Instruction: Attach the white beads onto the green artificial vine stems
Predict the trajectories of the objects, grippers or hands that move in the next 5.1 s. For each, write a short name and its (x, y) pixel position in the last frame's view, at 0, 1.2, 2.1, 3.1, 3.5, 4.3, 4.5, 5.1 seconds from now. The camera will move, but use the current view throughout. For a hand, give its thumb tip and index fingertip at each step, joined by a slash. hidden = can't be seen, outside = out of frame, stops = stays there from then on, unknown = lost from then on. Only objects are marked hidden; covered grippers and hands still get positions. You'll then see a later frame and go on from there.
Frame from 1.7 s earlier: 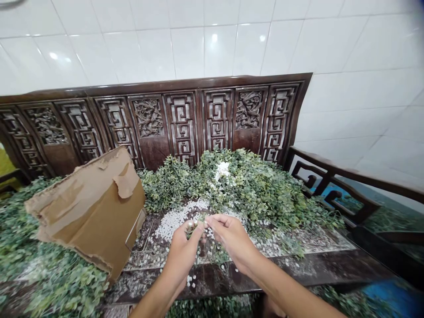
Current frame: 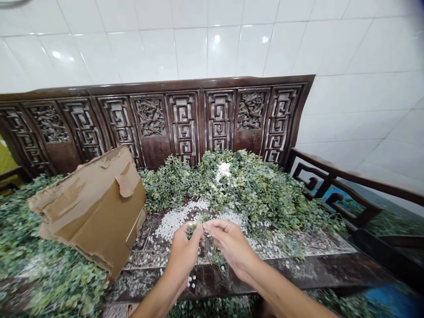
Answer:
green artificial vine sprig: (219, 259) (219, 259) (219, 259) (219, 259) (219, 259) (225, 249) (223, 247) (218, 237)
left hand: (204, 225)/(203, 233) (207, 222)/(205, 228) (201, 228)/(204, 230) (203, 228)/(206, 233) (204, 231)/(209, 234) (221, 255)/(216, 256) (215, 242)/(214, 248) (217, 221)/(218, 220)
right hand: (204, 226)/(203, 229) (210, 220)/(210, 226) (210, 219)/(208, 226) (211, 224)/(208, 234) (213, 230)/(212, 238) (231, 219)/(234, 230) (232, 219)/(234, 227) (223, 221)/(222, 220)

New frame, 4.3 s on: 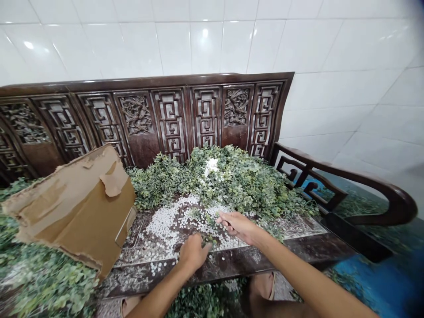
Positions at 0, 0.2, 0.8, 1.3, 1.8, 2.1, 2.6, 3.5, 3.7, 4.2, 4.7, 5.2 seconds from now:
green artificial vine sprig: (211, 239) (210, 237) (202, 228) (190, 238) (186, 240) (186, 240) (187, 241) (185, 241) (185, 241) (189, 242) stops
left hand: (208, 245)/(203, 246) (202, 234)/(202, 240) (202, 214)/(203, 213) (196, 214)/(199, 213) (191, 215)/(193, 218) (192, 215)/(193, 221) (193, 215)/(194, 221) (190, 215)/(190, 222) stops
right hand: (216, 211)/(219, 221) (217, 211)/(219, 218) (206, 213)/(205, 213) (199, 209)/(197, 212) (194, 210)/(195, 219) (195, 212)/(196, 220) (196, 212)/(198, 220) (192, 212)/(189, 214) (192, 213)/(188, 214) (191, 214)/(189, 215) stops

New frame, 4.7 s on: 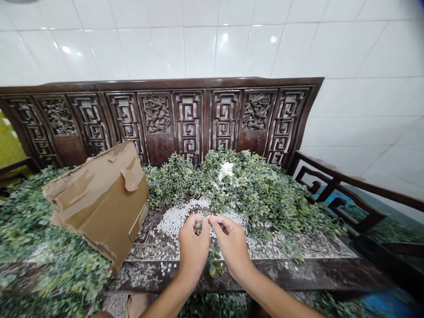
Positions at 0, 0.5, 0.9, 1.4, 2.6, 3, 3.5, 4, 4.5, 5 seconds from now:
green artificial vine sprig: (210, 246) (208, 247) (209, 247) (212, 245) (206, 233) (207, 233) (204, 229) (207, 232) (207, 237) (206, 229)
left hand: (207, 219)/(209, 226) (207, 219)/(207, 226) (207, 217)/(207, 225) (210, 216)/(212, 227) (199, 211)/(201, 218) (198, 214)/(199, 215) (202, 214)/(206, 215) (202, 216)/(207, 217) (190, 213)/(195, 213) (209, 222)/(191, 218)
right hand: (209, 218)/(206, 220) (209, 220)/(205, 220) (210, 219)/(204, 219) (213, 215)/(209, 217) (211, 220)/(209, 228) (211, 223)/(209, 227) (207, 232)/(202, 242) (204, 234)/(202, 243) (210, 225)/(211, 231) (215, 223)/(216, 226)

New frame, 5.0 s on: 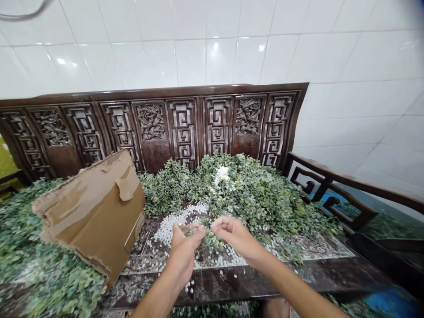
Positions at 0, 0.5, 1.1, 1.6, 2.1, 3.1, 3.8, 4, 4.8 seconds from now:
green artificial vine sprig: (202, 236) (204, 235) (204, 236) (203, 238) (201, 238) (197, 228) (199, 232) (199, 232) (200, 235)
left hand: (206, 229)/(187, 226) (211, 225)/(201, 220) (210, 224)/(207, 223) (208, 229)/(206, 234) (207, 230)/(204, 236) (198, 216)/(196, 219) (212, 230)/(209, 229) (212, 231)/(207, 232) (214, 231)/(213, 237)
right hand: (211, 229)/(213, 232) (210, 228)/(209, 230) (211, 222)/(208, 221) (209, 225)/(205, 221) (210, 225)/(208, 228) (222, 218)/(222, 212) (214, 218)/(216, 231) (213, 223)/(212, 229) (212, 224)/(214, 229)

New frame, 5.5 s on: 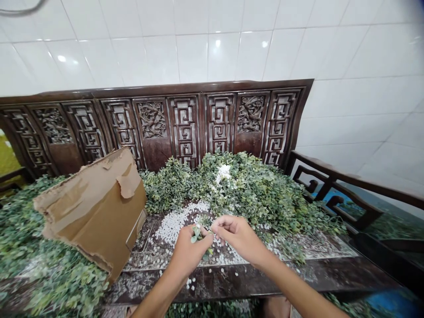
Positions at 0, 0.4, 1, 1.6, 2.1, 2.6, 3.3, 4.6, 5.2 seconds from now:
green artificial vine sprig: (201, 235) (200, 236) (199, 236) (202, 245) (203, 245) (204, 243) (204, 245) (211, 238) (203, 256)
left hand: (214, 235)/(208, 243) (213, 235)/(207, 240) (210, 236)/(203, 232) (215, 244)/(206, 239) (216, 246)/(207, 239) (216, 242)/(207, 237) (217, 245)/(208, 241) (223, 236)/(222, 244) (215, 256)/(208, 264)
right hand: (211, 227)/(213, 234) (211, 228)/(213, 235) (211, 228)/(213, 235) (215, 235)/(216, 244) (218, 238)/(221, 247) (218, 237)/(219, 244) (219, 238)/(225, 234) (225, 231)/(226, 240) (216, 260)/(215, 261)

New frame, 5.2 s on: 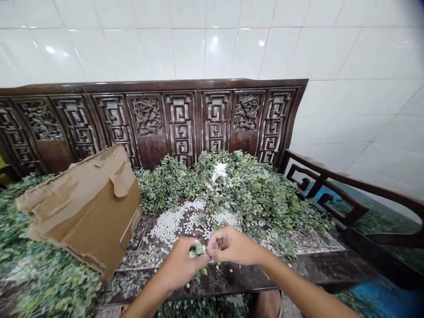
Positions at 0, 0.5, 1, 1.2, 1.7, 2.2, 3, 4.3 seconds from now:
small green artificial vine sprig: (201, 219) (201, 219) (199, 216) (184, 223) (174, 233) (168, 233) (177, 245) (179, 240)
right hand: (211, 258)/(210, 258) (204, 232)/(203, 227) (203, 215)/(200, 215) (190, 218)/(190, 221) (181, 245)/(183, 239) (182, 277)/(179, 272) (186, 229)/(186, 231) (187, 225)/(187, 228)

